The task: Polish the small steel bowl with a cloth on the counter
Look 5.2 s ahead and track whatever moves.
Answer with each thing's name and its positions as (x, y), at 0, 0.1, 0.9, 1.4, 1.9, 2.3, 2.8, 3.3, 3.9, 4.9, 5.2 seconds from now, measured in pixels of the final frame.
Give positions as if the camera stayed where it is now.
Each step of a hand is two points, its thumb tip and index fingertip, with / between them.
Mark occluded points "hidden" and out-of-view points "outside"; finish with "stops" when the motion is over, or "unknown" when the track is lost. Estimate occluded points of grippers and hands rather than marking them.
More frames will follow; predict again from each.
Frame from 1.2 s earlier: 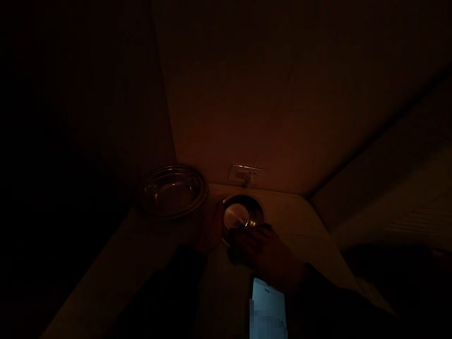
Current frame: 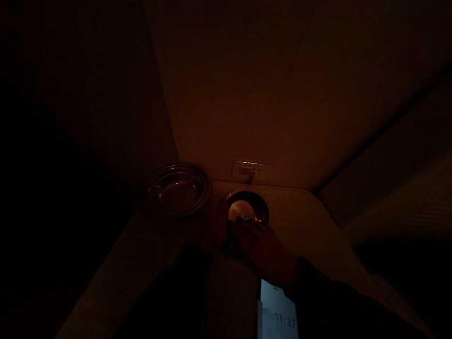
dark polishing cloth: (244, 236) (254, 236) (269, 229) (272, 233) (258, 239) (253, 238) (242, 233) (237, 222) (237, 223) (237, 217) (249, 219)
right hand: (240, 246)/(228, 227) (251, 248)/(236, 233) (269, 241)/(256, 227) (269, 246)/(255, 237) (253, 250)/(238, 241) (250, 251)/(234, 238) (239, 243)/(224, 231) (232, 229)/(221, 216) (235, 226)/(223, 213) (237, 221)/(225, 208) (246, 224)/(239, 215)

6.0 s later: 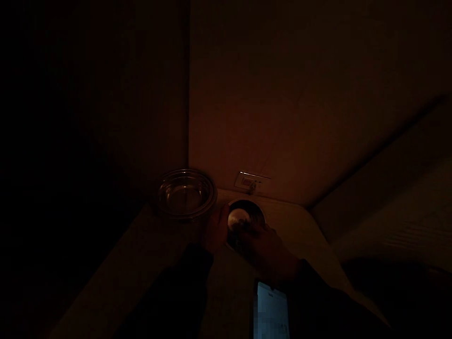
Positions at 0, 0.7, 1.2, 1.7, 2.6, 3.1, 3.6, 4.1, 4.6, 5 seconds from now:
dark polishing cloth: (249, 234) (246, 232) (239, 231) (236, 234) (235, 227) (236, 233) (238, 235) (235, 225) (250, 240) (252, 246)
right hand: (244, 244)/(236, 235) (242, 239)/(235, 224) (238, 236)/(230, 222) (236, 240)/(226, 224) (232, 235)/(224, 216) (231, 241)/(224, 223) (236, 243)/(228, 227) (233, 232)/(227, 213) (239, 251)/(232, 239) (238, 258)/(234, 246)

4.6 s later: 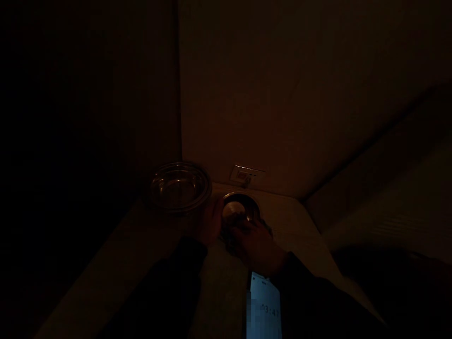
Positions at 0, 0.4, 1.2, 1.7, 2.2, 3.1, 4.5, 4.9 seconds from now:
dark polishing cloth: (244, 232) (245, 237) (241, 236) (241, 236) (249, 236) (253, 236) (251, 237) (239, 235)
right hand: (233, 242)/(226, 231) (232, 249)/(228, 237) (230, 251)/(224, 234) (224, 244)/(220, 230) (235, 247)/(227, 237) (240, 248)/(231, 231) (241, 251)/(230, 237) (225, 247)/(220, 227)

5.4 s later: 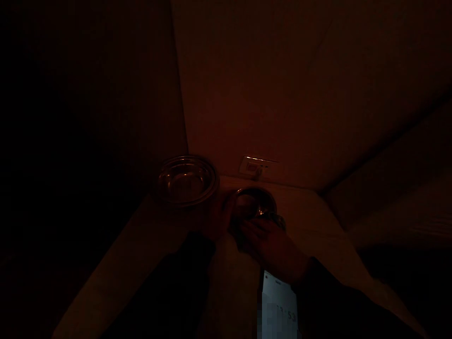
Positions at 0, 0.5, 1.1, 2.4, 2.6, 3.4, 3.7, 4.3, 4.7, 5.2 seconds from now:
small steel bowl: (254, 213) (256, 204) (260, 211) (253, 211) (252, 209) (253, 213) (250, 213) (249, 221) stops
dark polishing cloth: (256, 230) (257, 220) (259, 231) (256, 225) (253, 224) (267, 228) (252, 229) (251, 240) (255, 239) (267, 241)
left hand: (233, 194)/(238, 193) (235, 200)/(235, 191) (236, 200)/(239, 189) (233, 200)/(234, 190) (231, 200)/(231, 191) (234, 203)/(235, 193) (231, 201)/(233, 192) (227, 204)/(232, 198) (231, 204)/(234, 197) (233, 206)/(232, 200)
right hand: (246, 242)/(237, 226) (244, 227)/(236, 213) (248, 238)/(237, 223) (243, 238)/(236, 220) (239, 235)/(233, 218) (251, 246)/(242, 228) (233, 242)/(229, 221) (234, 244)/(231, 236) (242, 247)/(237, 240) (252, 247)/(247, 242)

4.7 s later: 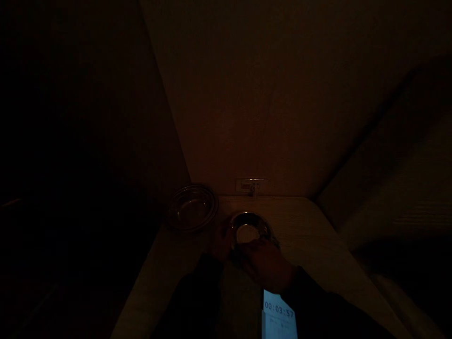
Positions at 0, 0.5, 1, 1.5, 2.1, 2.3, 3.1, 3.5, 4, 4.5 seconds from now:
small steel bowl: (251, 234) (252, 236) (254, 236) (251, 231) (250, 228) stops
dark polishing cloth: (254, 250) (265, 251) (259, 251) (253, 244) (256, 240) stops
right hand: (243, 259)/(239, 254) (251, 258)/(248, 254) (247, 256)/(239, 250) (242, 253)/(236, 247) (247, 250)/(244, 250) (243, 247)/(242, 251) (240, 249)/(235, 245) (241, 252)/(232, 243) (245, 251)/(234, 243) (246, 256)/(233, 247)

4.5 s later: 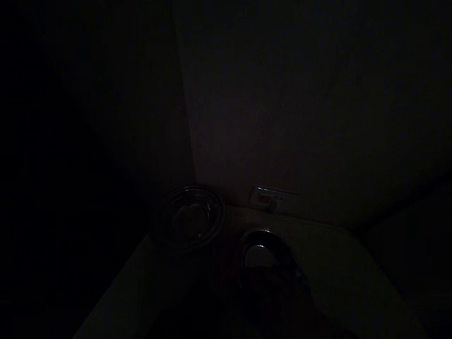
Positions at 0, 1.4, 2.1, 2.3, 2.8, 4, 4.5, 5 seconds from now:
right hand: (254, 305)/(237, 283) (254, 299)/(238, 283) (258, 297)/(244, 287) (260, 304)/(243, 290) (254, 297)/(238, 272) (264, 307)/(253, 297) (255, 305)/(242, 281) (259, 290)/(242, 265)

